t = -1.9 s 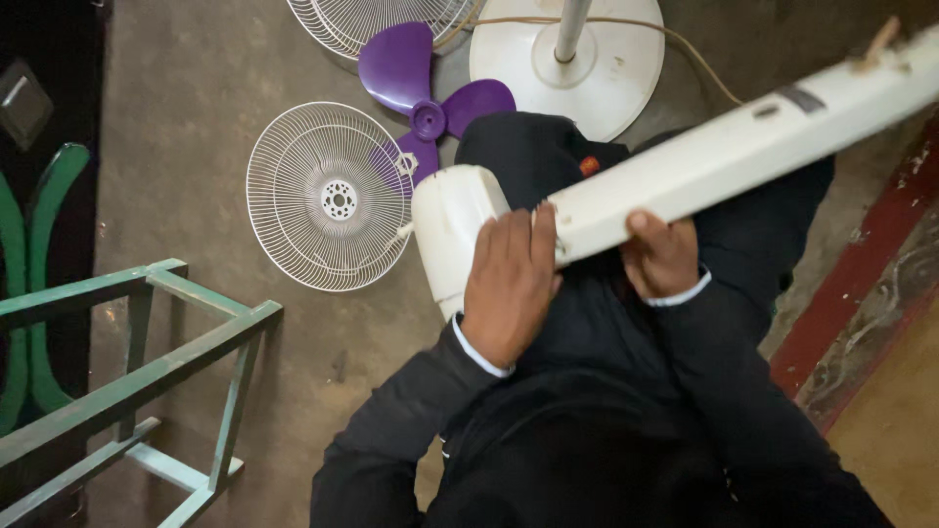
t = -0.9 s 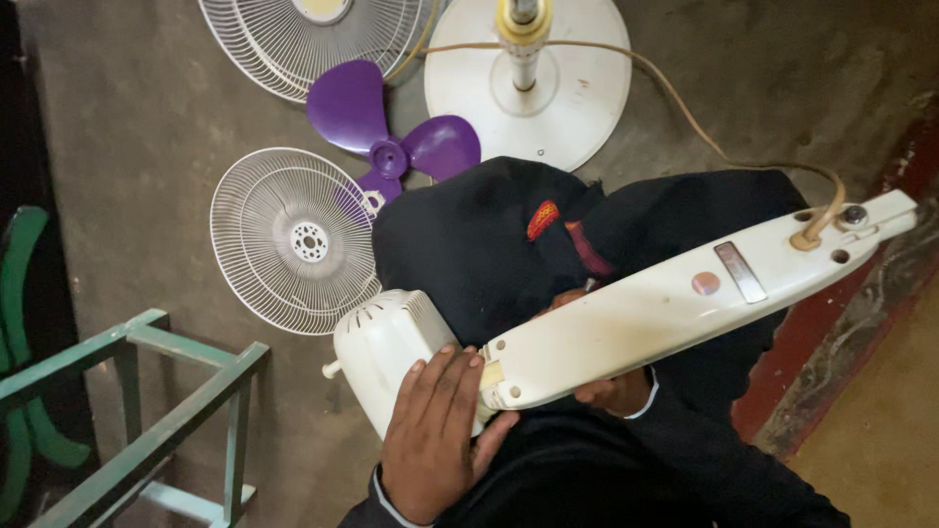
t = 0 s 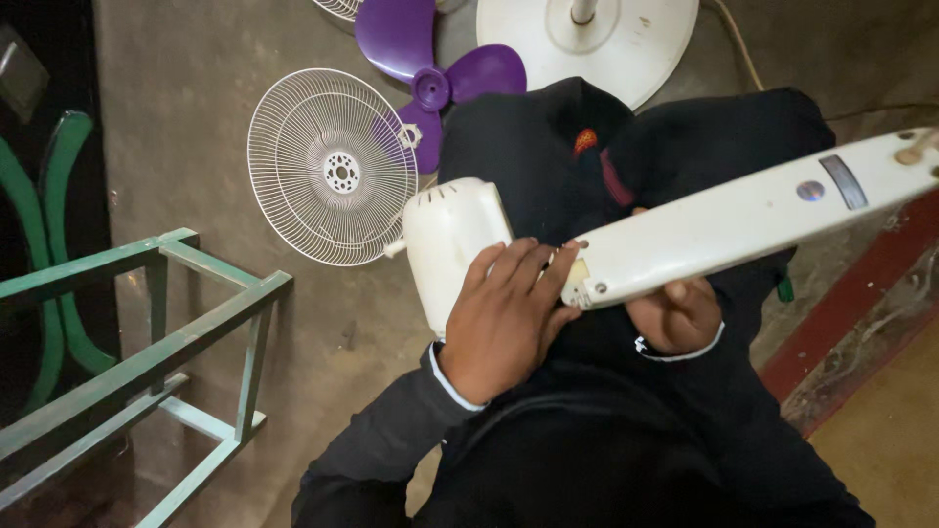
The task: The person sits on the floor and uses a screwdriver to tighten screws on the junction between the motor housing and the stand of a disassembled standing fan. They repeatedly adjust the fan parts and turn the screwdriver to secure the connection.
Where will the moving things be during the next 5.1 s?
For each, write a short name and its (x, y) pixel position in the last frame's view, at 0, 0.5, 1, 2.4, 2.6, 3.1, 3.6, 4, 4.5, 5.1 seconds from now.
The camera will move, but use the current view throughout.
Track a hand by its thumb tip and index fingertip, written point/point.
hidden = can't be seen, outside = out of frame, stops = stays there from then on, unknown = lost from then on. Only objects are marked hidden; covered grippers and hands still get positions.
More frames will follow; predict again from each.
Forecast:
white fan motor housing with stand column: (672, 243) (676, 254) (673, 256) (660, 240) (658, 242) (654, 241) stops
metal bolt with white knob: hidden (649, 347) (597, 349) (600, 338) (594, 341) (596, 340) (591, 338) (592, 339) (587, 340) (595, 339)
left hand: (576, 313)/(573, 240) (573, 315)/(572, 245) (573, 316)/(570, 249) (566, 310)/(551, 246) (564, 310)/(548, 246) stops
right hand: (676, 287)/(655, 224) (630, 371)/(628, 320) (598, 377)/(591, 326) (608, 366)/(628, 341) (606, 357)/(612, 334) (575, 376)/(612, 324) (597, 348)/(578, 345) (584, 359)/(597, 327) (576, 367)/(602, 362) (585, 362)/(610, 366)

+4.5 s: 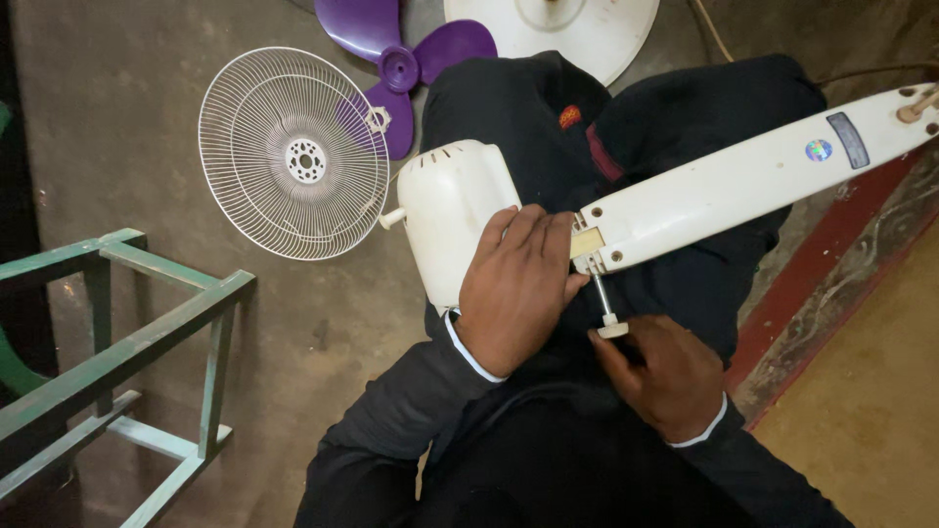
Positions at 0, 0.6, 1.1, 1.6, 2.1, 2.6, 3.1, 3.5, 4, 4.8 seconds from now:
left hand: (584, 280)/(565, 217) (587, 282)/(567, 215) (587, 281)/(571, 213) (587, 279)/(568, 216) (587, 280)/(568, 214) (588, 278)/(567, 214) (589, 281)/(571, 218) (587, 284)/(571, 222) (589, 282)/(571, 218) (594, 279)/(584, 210)
right hand: (599, 339)/(625, 332) (601, 334)/(625, 337) (619, 302)/(600, 331) (620, 319)/(584, 321) (617, 332)/(611, 299) (594, 350)/(624, 309) (601, 336)/(631, 328) (601, 336)/(630, 324) (598, 324)/(625, 322) (605, 333)/(630, 311)

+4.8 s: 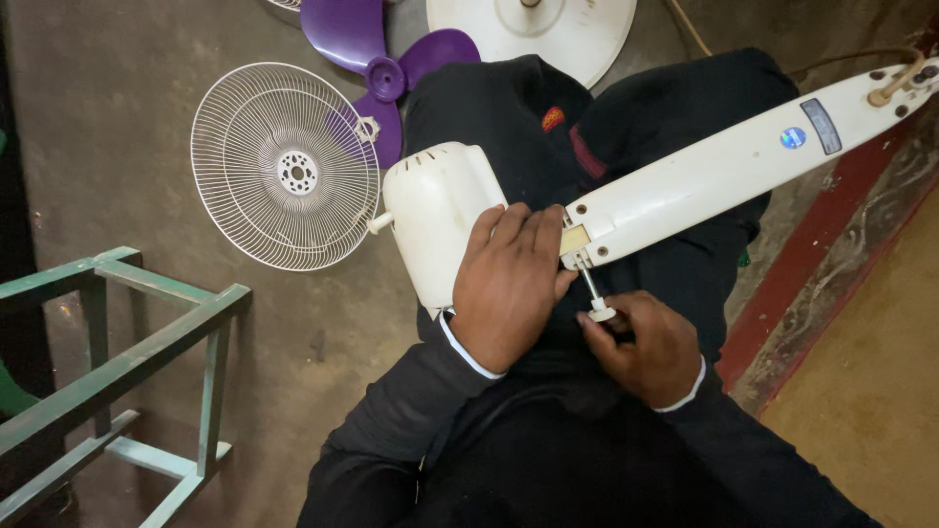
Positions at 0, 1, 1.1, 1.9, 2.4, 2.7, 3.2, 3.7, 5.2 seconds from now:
white fan motor housing with stand column: (660, 191) (665, 208) (663, 206) (660, 204) (660, 209) (659, 211) (655, 212) (652, 209) (657, 216)
metal bolt with white knob: (596, 299) (592, 306) (591, 306) (590, 304) (594, 312) (590, 313) (587, 311) (587, 310) (589, 318)
left hand: (572, 272)/(558, 205) (566, 282)/(548, 235) (569, 278)/(552, 235) (563, 274)/(547, 234) (567, 282)/(550, 238) (562, 283)/(547, 241) stops
right hand: (588, 327)/(613, 305) (590, 331)/(597, 306) (591, 327)/(589, 303) (591, 332)/(613, 304) (591, 341)/(617, 317) (605, 326)/(593, 301) (583, 358)/(602, 297) (583, 349)/(612, 314) (589, 346)/(596, 306)

